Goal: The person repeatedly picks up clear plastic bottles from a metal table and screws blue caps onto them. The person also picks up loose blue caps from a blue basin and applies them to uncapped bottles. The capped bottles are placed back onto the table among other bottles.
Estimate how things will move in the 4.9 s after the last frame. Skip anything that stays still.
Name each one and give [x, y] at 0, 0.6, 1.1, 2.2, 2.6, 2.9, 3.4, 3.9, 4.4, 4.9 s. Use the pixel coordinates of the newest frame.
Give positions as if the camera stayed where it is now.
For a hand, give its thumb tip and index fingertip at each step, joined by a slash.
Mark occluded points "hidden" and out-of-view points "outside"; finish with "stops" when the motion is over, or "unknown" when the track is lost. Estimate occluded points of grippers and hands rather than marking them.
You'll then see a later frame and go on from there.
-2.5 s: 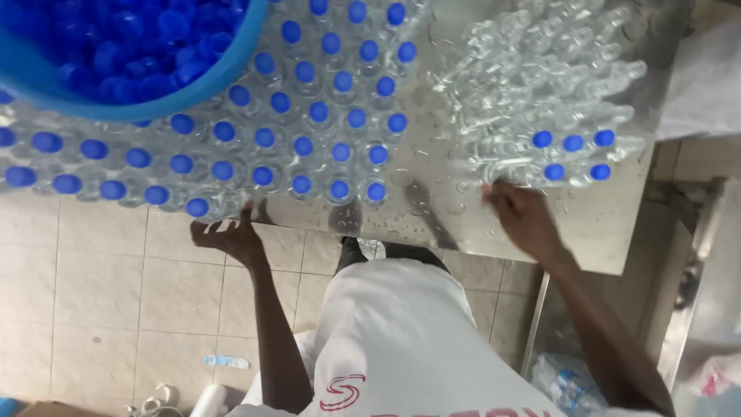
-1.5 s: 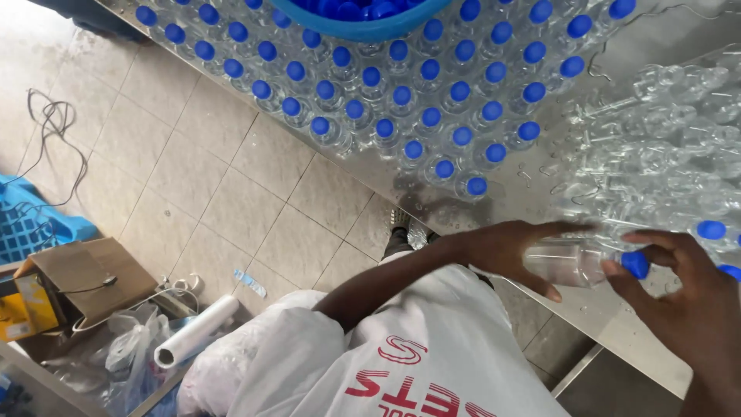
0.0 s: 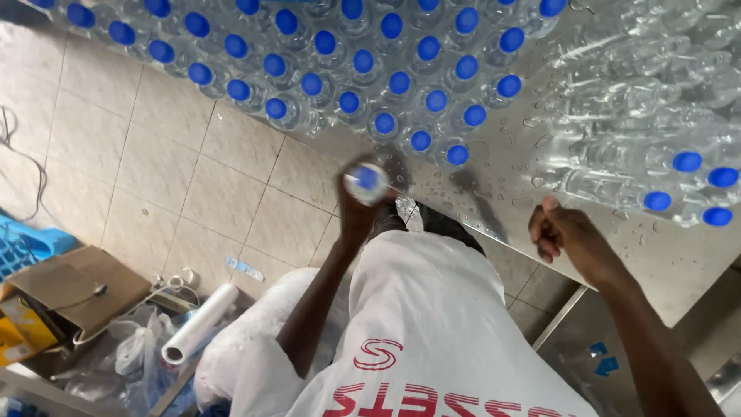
clear bottle with blue cap: [366, 182] [313, 142] [321, 128] stops
clear bottle with blue cap: [611, 190] [611, 190] [609, 190] [495, 264] [472, 224] [391, 186] [350, 147] stops
clear bottle with blue cap: [683, 211] [683, 211] [683, 211] [683, 211] [683, 211] [683, 211] [646, 209] [622, 224] [554, 255] [489, 278]
left hand: [398, 191]/[367, 157] [331, 161]/[292, 151] [394, 188]/[395, 189] [462, 286]/[512, 272] [477, 223]/[502, 212] [413, 192]/[399, 171] [361, 154]/[314, 148] [486, 250]/[490, 224] [515, 282]/[545, 234] [453, 288]/[507, 272]
right hand: [547, 199]/[534, 243] [601, 214]/[598, 233] [623, 193]/[644, 194] [551, 305]/[562, 269] [511, 228]/[527, 245] [543, 205]/[516, 250] [688, 225]/[680, 222] [619, 235]/[647, 235] [600, 277]/[606, 265] [538, 313]/[558, 290]

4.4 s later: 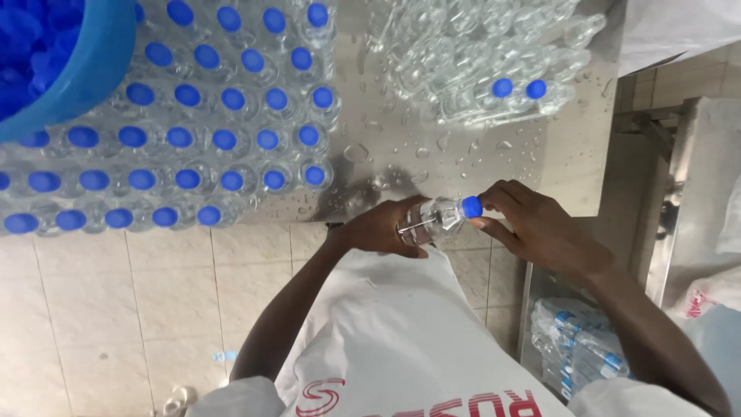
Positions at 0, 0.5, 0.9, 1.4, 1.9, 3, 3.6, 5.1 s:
clear bottle with blue cap: [435, 220] [401, 265] [400, 227] [286, 231] [262, 214] stops
clear bottle with blue cap: [474, 97] [474, 97] [474, 97] [474, 97] [474, 97] [428, 208] [402, 218] [414, 225]
left hand: [424, 258]/[431, 201] [377, 292]/[419, 249] [398, 230]/[415, 208] [307, 231]/[264, 224] [286, 223]/[255, 226] [433, 245]/[427, 188] [398, 245]/[424, 222] [408, 246]/[441, 218]
right hand: [476, 220]/[478, 206] [447, 277]/[455, 248] [429, 221]/[449, 231] [277, 246]/[274, 221] [488, 105]/[516, 78] [453, 176]/[470, 184] [451, 193]/[438, 175] [458, 224]/[463, 184]

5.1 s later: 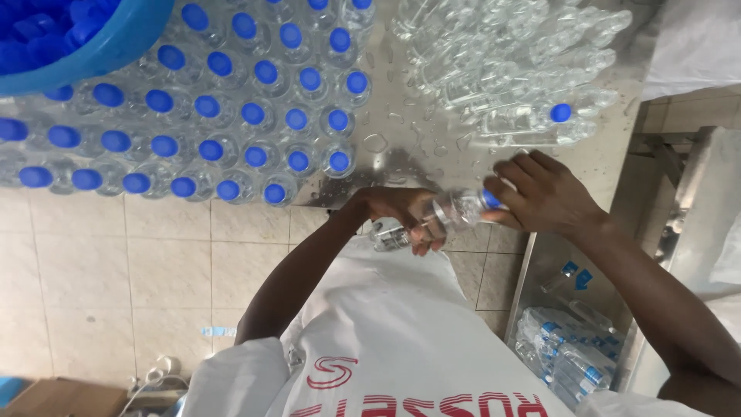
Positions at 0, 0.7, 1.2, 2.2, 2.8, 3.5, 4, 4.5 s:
clear bottle with blue cap: [438, 218] [416, 206] [320, 202] stops
clear bottle with blue cap: [521, 118] [521, 118] [521, 118] [467, 191] [441, 180] [477, 237] [474, 234] [396, 196]
left hand: [426, 238]/[459, 215] [429, 218]/[421, 181] [328, 224]/[335, 198] [466, 233]/[466, 181] [457, 197]/[456, 171] [444, 271]/[482, 237] [465, 246]/[480, 225] [405, 210]/[381, 176]
right hand: [480, 222]/[489, 183] [442, 203]/[444, 184] [405, 176]/[400, 162] [498, 189]/[490, 157] [488, 147]/[471, 124] [550, 222]/[540, 202] [518, 234]/[520, 238] [385, 221]/[404, 191]

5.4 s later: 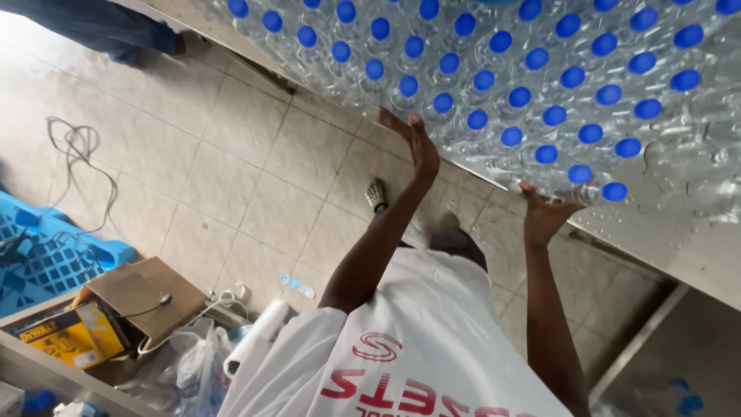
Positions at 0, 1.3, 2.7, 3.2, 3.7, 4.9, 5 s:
clear bottle with blue cap: [579, 193] [546, 177] [434, 170] [496, 164] [539, 169] [543, 145] [543, 145]
left hand: [415, 114]/[382, 106] [371, 94]/[340, 90] [364, 105]/[355, 100] [349, 126]/[351, 117] [325, 76]/[314, 81] [282, 60]/[263, 58] [269, 54]/[250, 56]
right hand: [522, 175]/[600, 189] [490, 166]/[572, 165] [409, 187]/[451, 141] [499, 173]/[483, 175] [514, 200]/[526, 204] [410, 181]/[401, 150] [404, 171]/[395, 143]

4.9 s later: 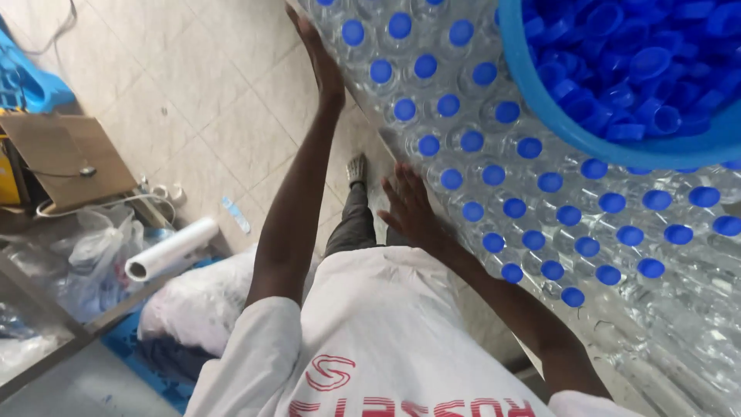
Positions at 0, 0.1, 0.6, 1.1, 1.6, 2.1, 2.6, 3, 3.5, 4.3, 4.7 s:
left hand: [303, 35]/[286, 12] [292, 19]/[273, 0] [277, 1]/outside outside outside outside outside outside outside outside outside
right hand: [376, 215]/[381, 186] [375, 205]/[379, 177] [375, 171]/[368, 146] [342, 169]/[347, 138] [278, 13]/outside outside outside outside outside outside outside

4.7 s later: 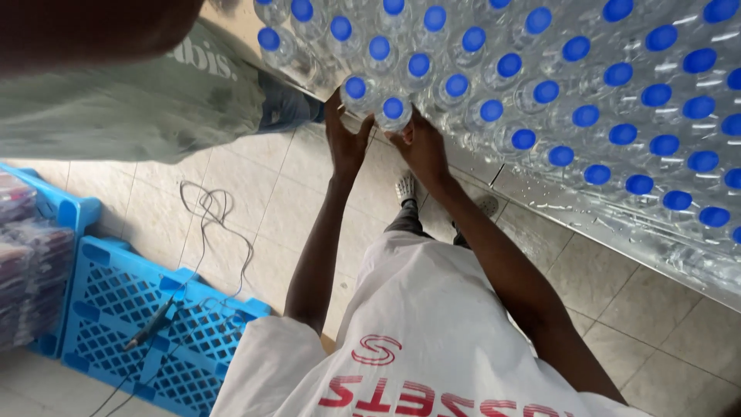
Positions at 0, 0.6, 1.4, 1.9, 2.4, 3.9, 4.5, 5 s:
clear bottle with blue cap: hidden hidden [706, 276] [708, 289] [724, 299] [377, 119] [378, 113] hidden
clear bottle with blue cap: hidden hidden outside outside outside [416, 134] hidden hidden
left hand: [372, 111]/[337, 83] [333, 115]/[293, 101] [688, 291]/[697, 250] [704, 304]/[733, 271] [699, 308]/outside [396, 137]/[363, 105] [370, 137]/[355, 141] [584, 283]/[594, 270]
right hand: [385, 132]/[399, 106] [371, 158]/[375, 137] [702, 294]/outside [704, 288]/outside [702, 296]/outside [410, 155]/[435, 120] [394, 156]/[404, 131] [649, 304]/[660, 301]

